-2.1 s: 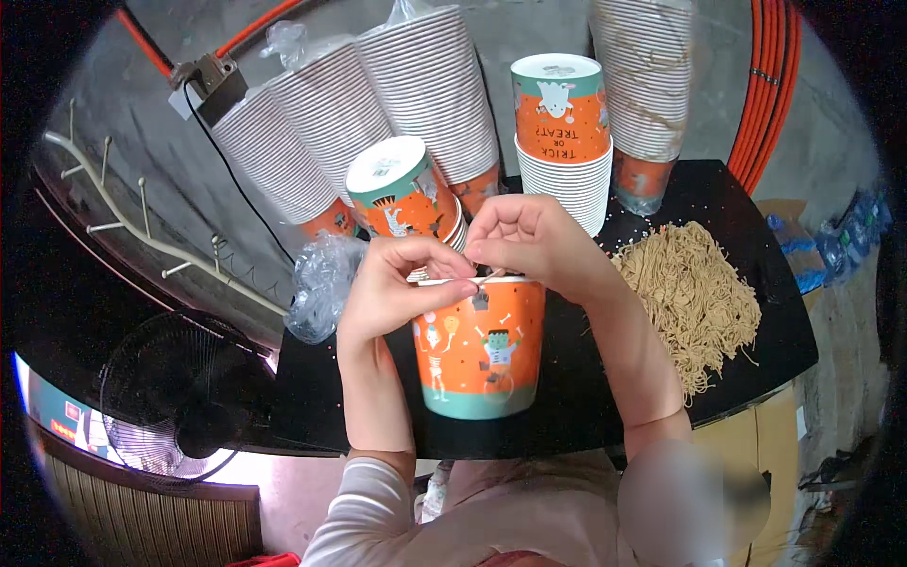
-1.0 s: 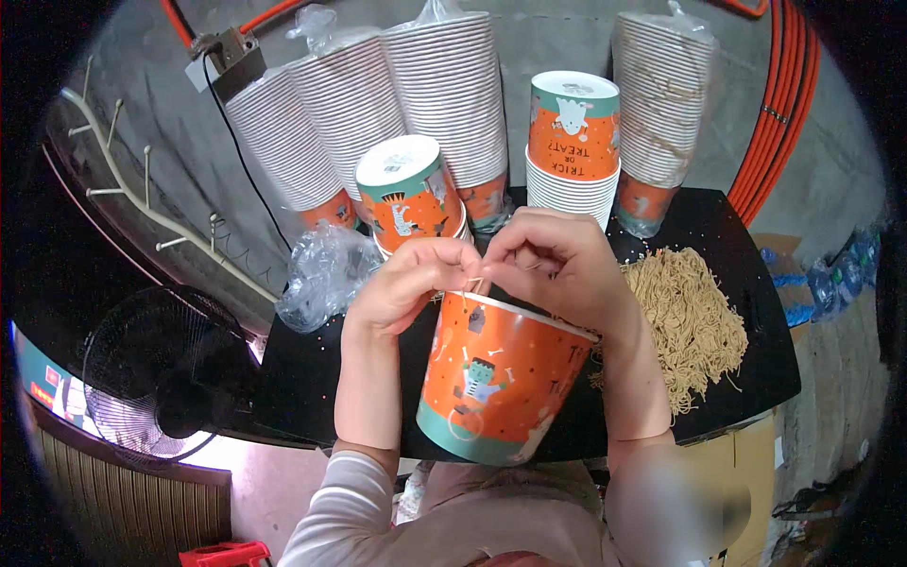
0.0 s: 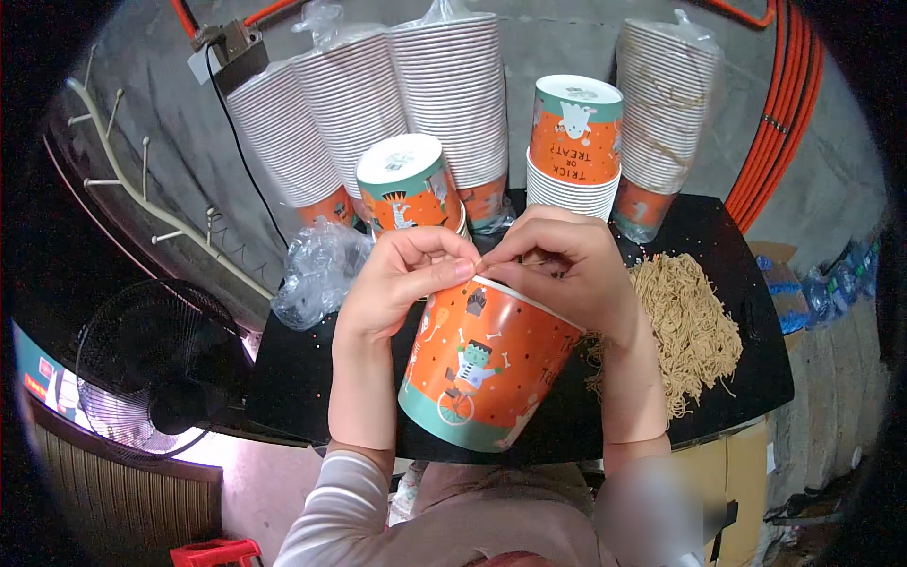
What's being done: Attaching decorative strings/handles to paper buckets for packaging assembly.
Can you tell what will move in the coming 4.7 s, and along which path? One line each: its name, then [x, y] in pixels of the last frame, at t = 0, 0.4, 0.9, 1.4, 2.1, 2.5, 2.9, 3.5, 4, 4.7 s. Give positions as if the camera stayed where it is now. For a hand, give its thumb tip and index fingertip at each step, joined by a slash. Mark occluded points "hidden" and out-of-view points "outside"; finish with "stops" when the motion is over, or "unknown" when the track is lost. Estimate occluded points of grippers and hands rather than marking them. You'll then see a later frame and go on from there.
orange Halloween paper bucket: [486, 357] [486, 330] [472, 314] [470, 311] [487, 330] [487, 321] stops
tan twine string: [479, 268] [476, 261] [474, 242] [479, 247] [501, 260] [506, 254] [497, 252] [498, 254] stops
left hand: [466, 267]/[475, 258] [464, 262]/[470, 250] [468, 252]/[465, 239] [479, 250]/[458, 225] [495, 264]/[475, 252] [494, 267]/[482, 253] [491, 267]/[489, 250] [493, 268]/[492, 256] [491, 264]/[493, 254] [494, 250]/[496, 248]
right hand: [492, 274]/[495, 260] [490, 261]/[494, 247] [482, 253]/[481, 238] [495, 238]/[486, 226] [534, 265]/[531, 246] [553, 263]/[540, 258] [520, 256]/[502, 240] [517, 267]/[511, 253] stops

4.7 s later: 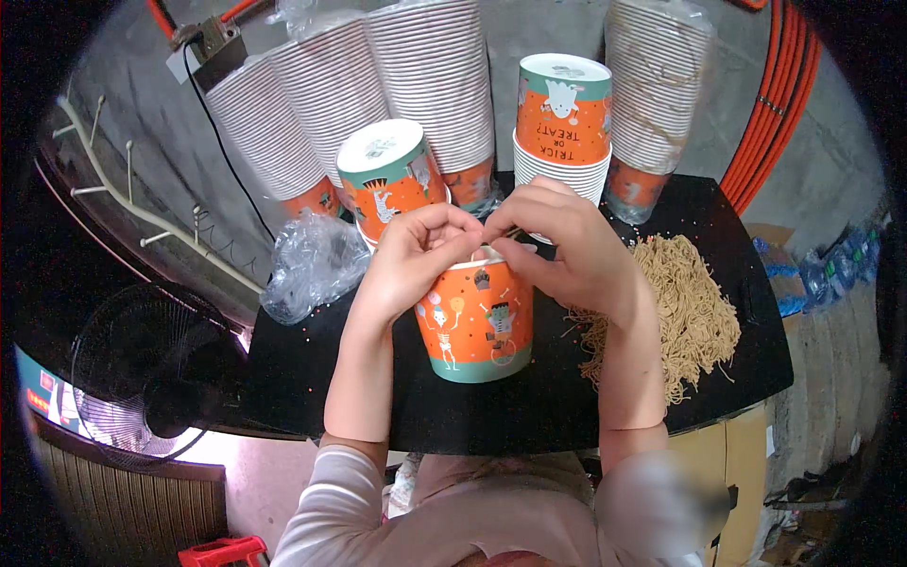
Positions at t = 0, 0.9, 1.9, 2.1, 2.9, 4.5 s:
orange Halloween paper bucket: [475, 310] [473, 321] [501, 316] [499, 323] [500, 312] [475, 411]
tan twine string: [485, 245] [476, 249] [490, 254] [493, 250] [489, 246] [487, 309]
left hand: [479, 235]/[481, 233] [480, 255]/[483, 254] [469, 241]/[480, 245] [475, 253]/[487, 246] [482, 232]/[484, 217] [476, 337]/[497, 327]
right hand: [501, 252]/[498, 237] [506, 254]/[486, 235] [502, 245]/[510, 233] [505, 241]/[508, 230] [505, 236]/[497, 227] [510, 294]/[492, 292]

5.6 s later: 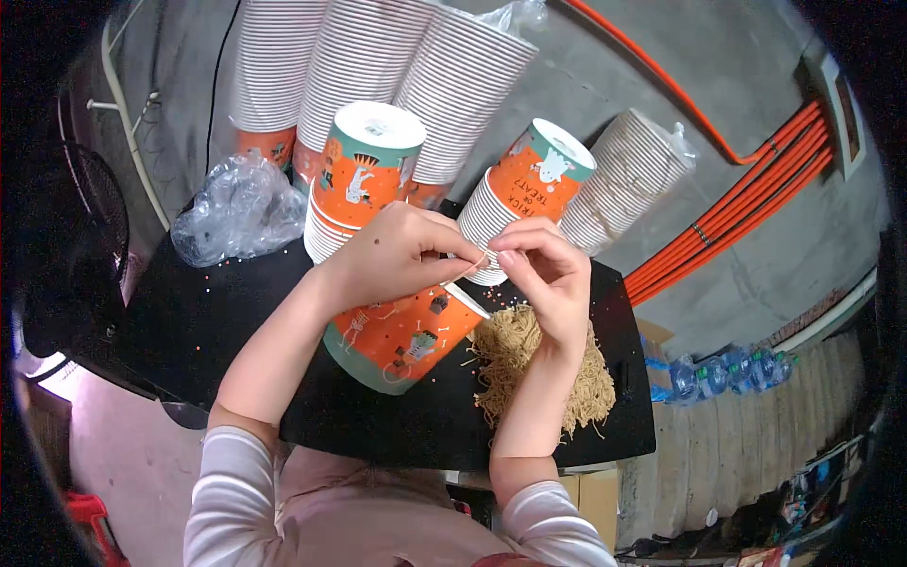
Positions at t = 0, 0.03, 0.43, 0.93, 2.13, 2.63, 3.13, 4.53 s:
orange Halloween paper bucket: [402, 330] [401, 332] [403, 342] [414, 335] [420, 329] [416, 329] [428, 323] [440, 335]
tan twine string: [483, 262] [481, 264] [462, 271] [470, 248] [477, 255] [477, 276] stops
left hand: [465, 273]/[478, 261] [465, 274]/[477, 262] [460, 274]/[480, 267] [446, 254]/[463, 251] [466, 256]/[463, 233] [458, 271]/[454, 259] [454, 284]/[456, 276] [448, 307]/[460, 295]
right hand: [499, 257]/[497, 243] [496, 259]/[494, 245] [488, 256]/[480, 244] [480, 253]/[477, 236] [489, 263]/[492, 253] [486, 263]/[488, 259] [483, 269]/[484, 258] [491, 253]/[495, 243]

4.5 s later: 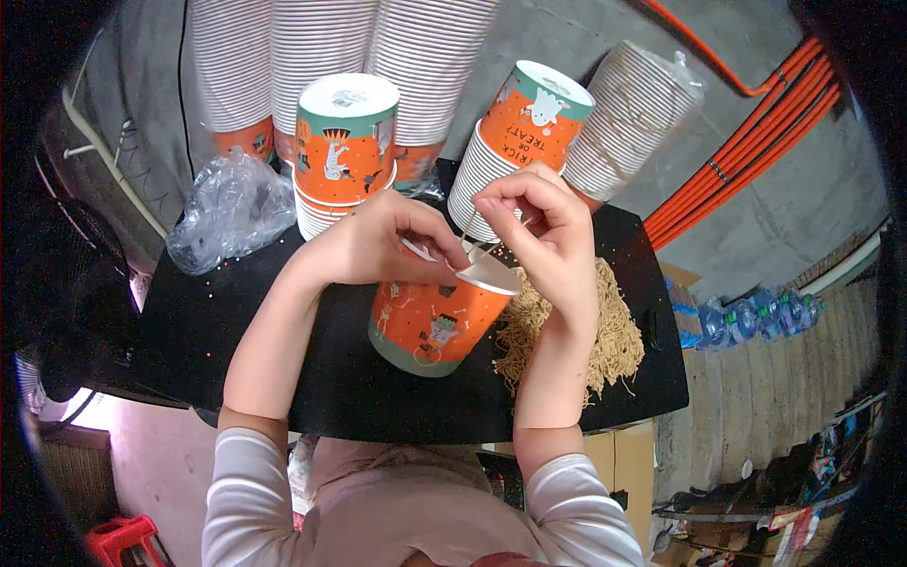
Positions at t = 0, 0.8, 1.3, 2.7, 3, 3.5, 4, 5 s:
orange Halloween paper bucket: [438, 308] [408, 326] [417, 335] [439, 293] [424, 300] [435, 283] [444, 318] [432, 296]
tan twine string: [468, 232] [454, 227] [442, 232] [469, 214] [469, 213] [465, 221] [468, 229] [461, 226]
left hand: [446, 276]/[458, 260] [424, 236]/[428, 232] [426, 240]/[430, 232] [451, 222]/[450, 223] [452, 221]/[453, 220] [453, 228]/[448, 215] [466, 247]/[455, 208] [453, 239]/[452, 233]
right hand: [483, 211]/[486, 198] [498, 234]/[499, 215] [455, 257]/[455, 240] [502, 214]/[491, 197] [504, 208]/[493, 194] [486, 216]/[473, 206] [490, 213]/[478, 200] [477, 224]/[472, 212]

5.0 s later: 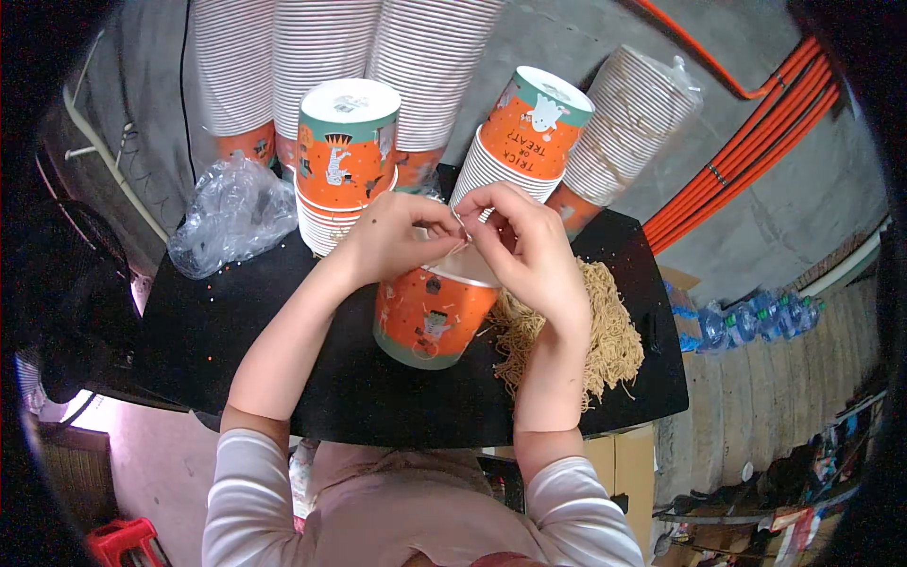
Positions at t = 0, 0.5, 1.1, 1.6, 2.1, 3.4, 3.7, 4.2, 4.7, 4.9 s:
orange Halloween paper bucket: [434, 301] [449, 308] [439, 314] [444, 305] [457, 290] [459, 285] stops
tan twine string: [462, 231] [469, 246] [418, 290] [426, 309] [428, 305] [431, 318] [438, 314] [437, 314] [430, 320] [430, 315]
left hand: [454, 244]/[453, 238] [452, 252]/[453, 251] [402, 276]/[405, 266] [405, 287]/[407, 283] [407, 296]/[408, 291] [414, 322]/[421, 318] [412, 326]/[429, 315] [413, 324]/[424, 316] [417, 326]/[427, 307] [411, 321]/[417, 302]
right hand: [478, 230]/[473, 218] [499, 269]/[490, 265] [424, 257]/[422, 245] [460, 307]/[468, 305] [446, 307]/[436, 289] [440, 322]/[454, 315] [447, 323]/[456, 317] stops

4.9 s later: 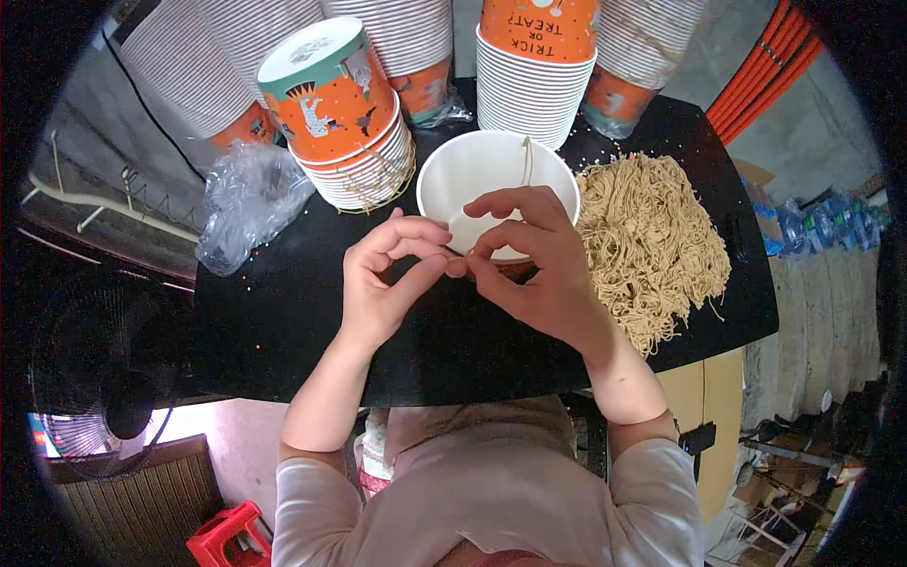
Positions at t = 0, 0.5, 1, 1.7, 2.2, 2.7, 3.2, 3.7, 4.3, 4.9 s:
tan twine string: [459, 254] [467, 246] [476, 237] [465, 248] [453, 249] [454, 252] [466, 247] stops
left hand: [441, 264]/[441, 241] [452, 266]/[427, 255] [453, 260]/[416, 269] [452, 259]/[411, 262] [441, 257]/[418, 255] [443, 259]/[430, 254] [448, 251]/[439, 243] [453, 251]/[443, 248] [458, 255]/[443, 231] [465, 265]/[457, 255]
right hand: [481, 266]/[487, 257] [483, 261]/[483, 250] [474, 267]/[477, 256] [476, 261]/[478, 250] [475, 257]/[464, 241] [472, 261]/[461, 243] [484, 248]/[476, 235] [495, 246]/[484, 236] [477, 258]/[478, 235] [482, 251]/[478, 236]

